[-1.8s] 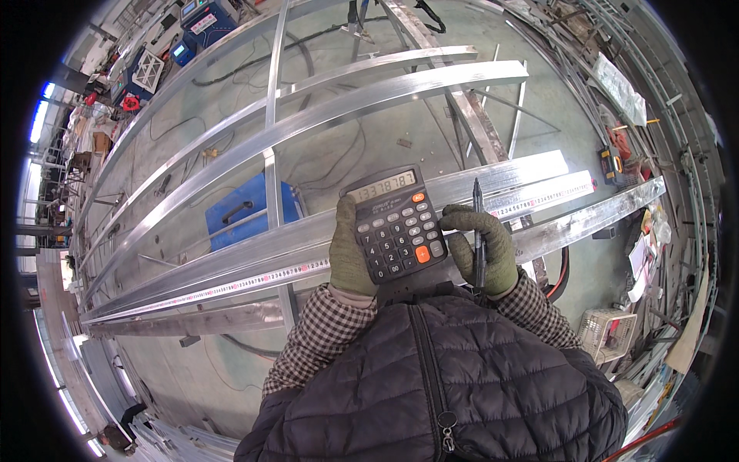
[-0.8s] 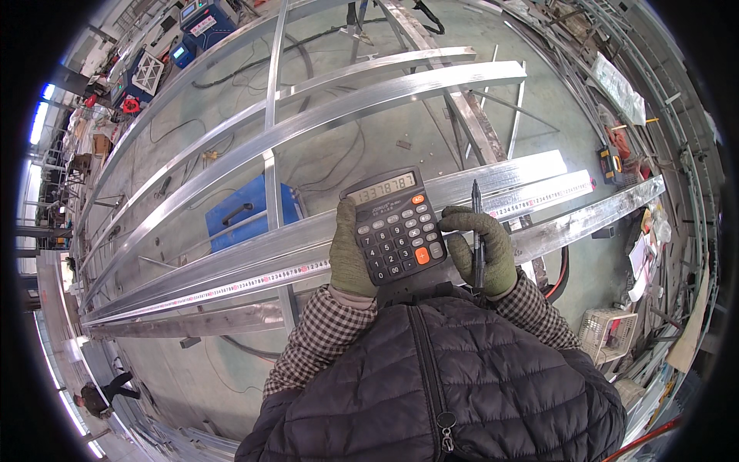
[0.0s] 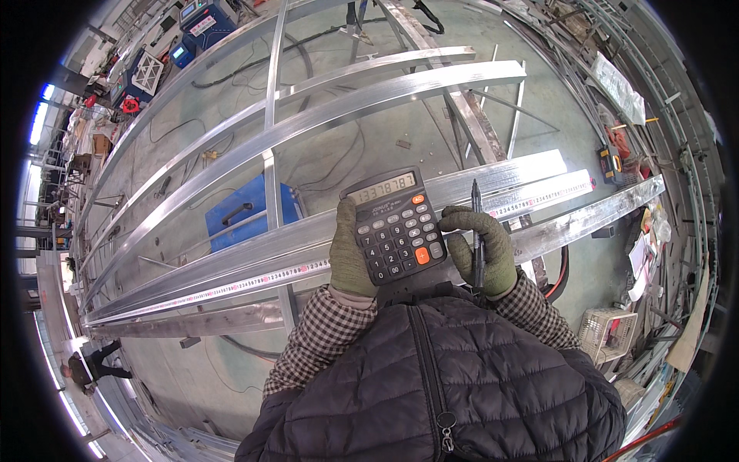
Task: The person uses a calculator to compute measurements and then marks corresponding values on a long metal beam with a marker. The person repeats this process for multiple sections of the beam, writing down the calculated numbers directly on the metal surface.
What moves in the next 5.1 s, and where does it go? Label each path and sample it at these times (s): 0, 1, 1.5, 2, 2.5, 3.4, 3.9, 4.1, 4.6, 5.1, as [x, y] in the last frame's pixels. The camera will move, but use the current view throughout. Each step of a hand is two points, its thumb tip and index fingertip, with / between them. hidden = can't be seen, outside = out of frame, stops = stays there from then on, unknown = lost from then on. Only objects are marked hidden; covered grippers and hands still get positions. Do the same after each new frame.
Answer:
black calculator: [396, 226] [397, 228] [402, 240] [403, 252] [405, 246] [399, 261] [396, 269] [404, 265] [457, 251] [446, 258]
black marker pen: [478, 234] [479, 237] [485, 250] [485, 263] [486, 256] [477, 278] [473, 290] [482, 284] [530, 273] [556, 276]
left hand: [345, 199]/[386, 192] [346, 201]/[388, 192] [348, 209]/[396, 202] [350, 221]/[400, 214] [352, 214]/[403, 207] [350, 226]/[401, 223] [351, 235]/[398, 233] [356, 231]/[404, 226] [414, 214]/[456, 212] [399, 235]/[434, 219]
right hand: [448, 240]/[450, 222] [450, 242]/[452, 224] [456, 255]/[458, 237] [457, 266]/[458, 250] [458, 260]/[460, 243] [450, 279]/[453, 263] [447, 291]/[450, 272] [457, 285]/[459, 266] [509, 270]/[512, 254] [552, 267]/[542, 253]

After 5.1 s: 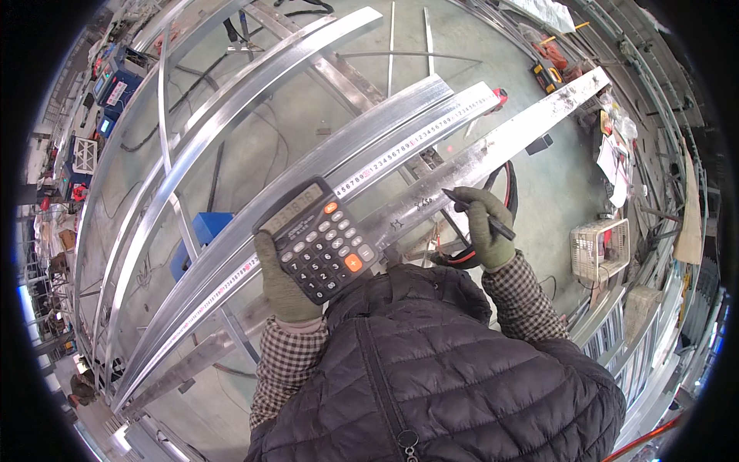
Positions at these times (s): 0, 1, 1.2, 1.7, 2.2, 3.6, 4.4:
black calculator: [318, 240] [328, 252] [328, 253] [331, 252] hidden [294, 272] [290, 268]
black marker pen: [479, 214] [439, 236] [441, 236] [443, 232] [456, 228] [407, 262] [369, 269]
left hand: [256, 236]/[292, 206] [270, 246]/[308, 220] stops
right hand: [469, 205]/[455, 193] [425, 227]/[424, 222] [425, 228]/[424, 222] [429, 225]/[427, 219] [432, 224]/[431, 219] [389, 257]/[386, 249] [346, 276]/[345, 262]

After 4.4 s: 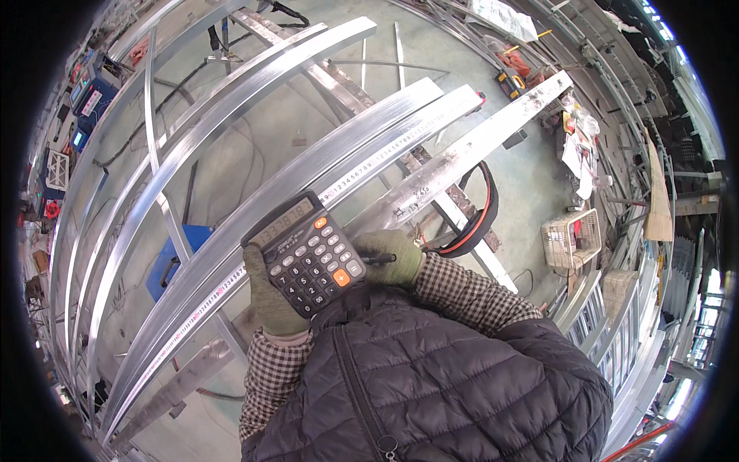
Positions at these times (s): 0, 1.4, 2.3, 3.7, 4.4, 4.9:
right hand: [352, 267]/[349, 254] [345, 268]/[327, 239] [349, 280]/[330, 247] [348, 273]/[333, 245] [345, 258]/[330, 236] [346, 261]/[331, 248]

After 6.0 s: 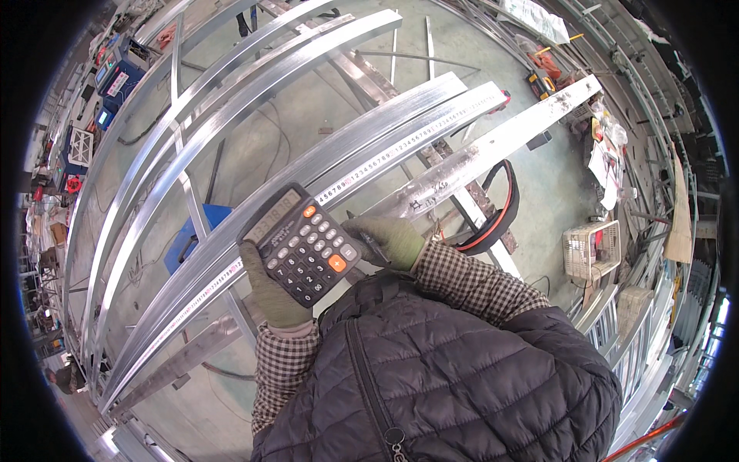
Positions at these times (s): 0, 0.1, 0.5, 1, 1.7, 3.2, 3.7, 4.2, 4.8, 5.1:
black calculator: [301, 245] [296, 244] [311, 243] [304, 247] [304, 263] [316, 221] [311, 230] stops
black marker pen: [368, 241] [367, 238] [374, 238] [413, 246] [362, 261] [375, 239] [370, 245] [364, 258] [355, 273] [403, 220]
left hand: [242, 245]/[272, 215] [239, 246]/[267, 216] [248, 242]/[286, 211] [249, 240]/[285, 212] [253, 247]/[303, 223] [259, 208]/[309, 189] [254, 220]/[300, 200] [254, 220]/[300, 202] [255, 215]/[293, 198] [248, 218]/[293, 193]
right hand: [352, 251]/[345, 226] [349, 251]/[344, 227] [360, 247]/[348, 223] [390, 238]/[379, 221] [336, 275]/[333, 256] [349, 273]/[344, 250] [346, 282]/[335, 259] [349, 291]/[334, 272] [352, 300]/[336, 292] [367, 241]/[366, 220]

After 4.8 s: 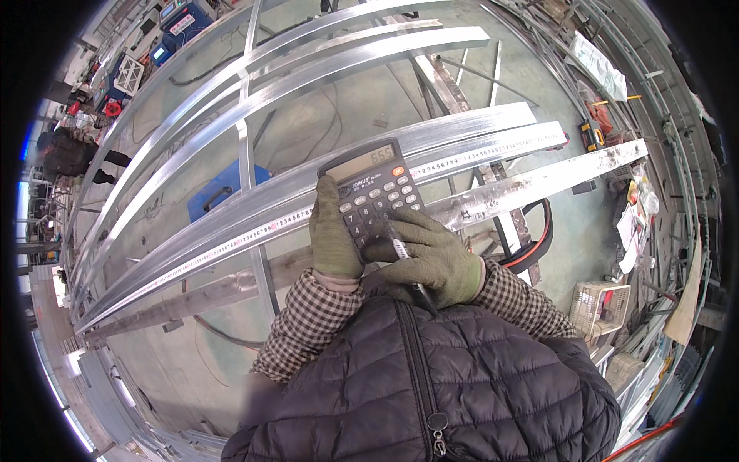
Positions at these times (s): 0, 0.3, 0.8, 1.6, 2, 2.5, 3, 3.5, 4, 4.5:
black calculator: [372, 202] [374, 202] [375, 207] [377, 212] [378, 212] [379, 214] [377, 213] [381, 216] [376, 211] [370, 208]
black marker pen: [406, 260] [468, 221] [467, 225] [454, 243] [464, 241] [456, 245] [449, 248] [422, 258] [409, 270] [467, 244]
left hand: [323, 178]/[361, 173] [317, 177]/[365, 168] [319, 181]/[369, 171] [318, 188]/[378, 174] [319, 188]/[381, 175] [322, 187]/[380, 174] [323, 188]/[379, 179] [330, 191]/[379, 187] [320, 189]/[365, 182] [314, 187]/[358, 177]
right hand: [394, 285]/[385, 273] [428, 232]/[436, 211] [433, 233]/[443, 213] [417, 262]/[422, 244] [429, 249]/[429, 239] [422, 256]/[424, 243] [411, 268]/[416, 254] [397, 283]/[396, 265] [394, 296]/[389, 284] [429, 257]/[438, 249]

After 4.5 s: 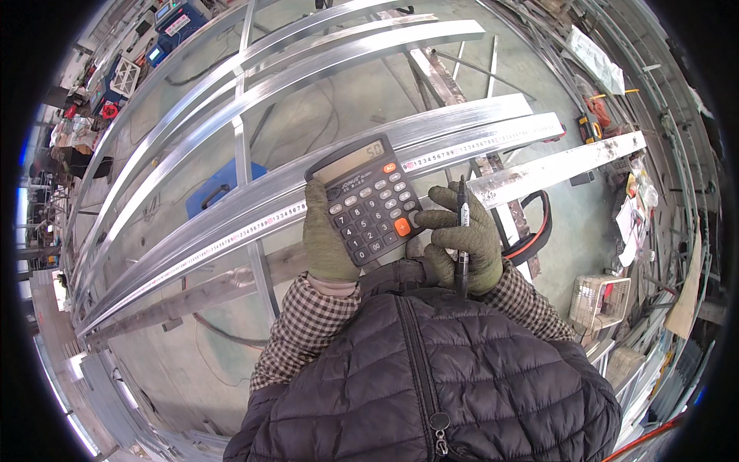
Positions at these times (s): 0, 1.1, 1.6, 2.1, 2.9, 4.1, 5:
black marker pen: [464, 234] [427, 241] [456, 230] [459, 231] [462, 207] [447, 197] [461, 238]
left hand: [309, 180]/[354, 169] [317, 180]/[370, 170] [314, 180]/[360, 167] [309, 180]/[352, 166] [307, 168]/[357, 155] [301, 171]/[347, 158] [316, 174]/[354, 165]
right hand: [426, 248]/[434, 240] [402, 265]/[399, 251] [425, 234]/[424, 237] [428, 233]/[431, 230] [429, 217]/[436, 197] [419, 205]/[416, 186] [440, 247]/[435, 227]

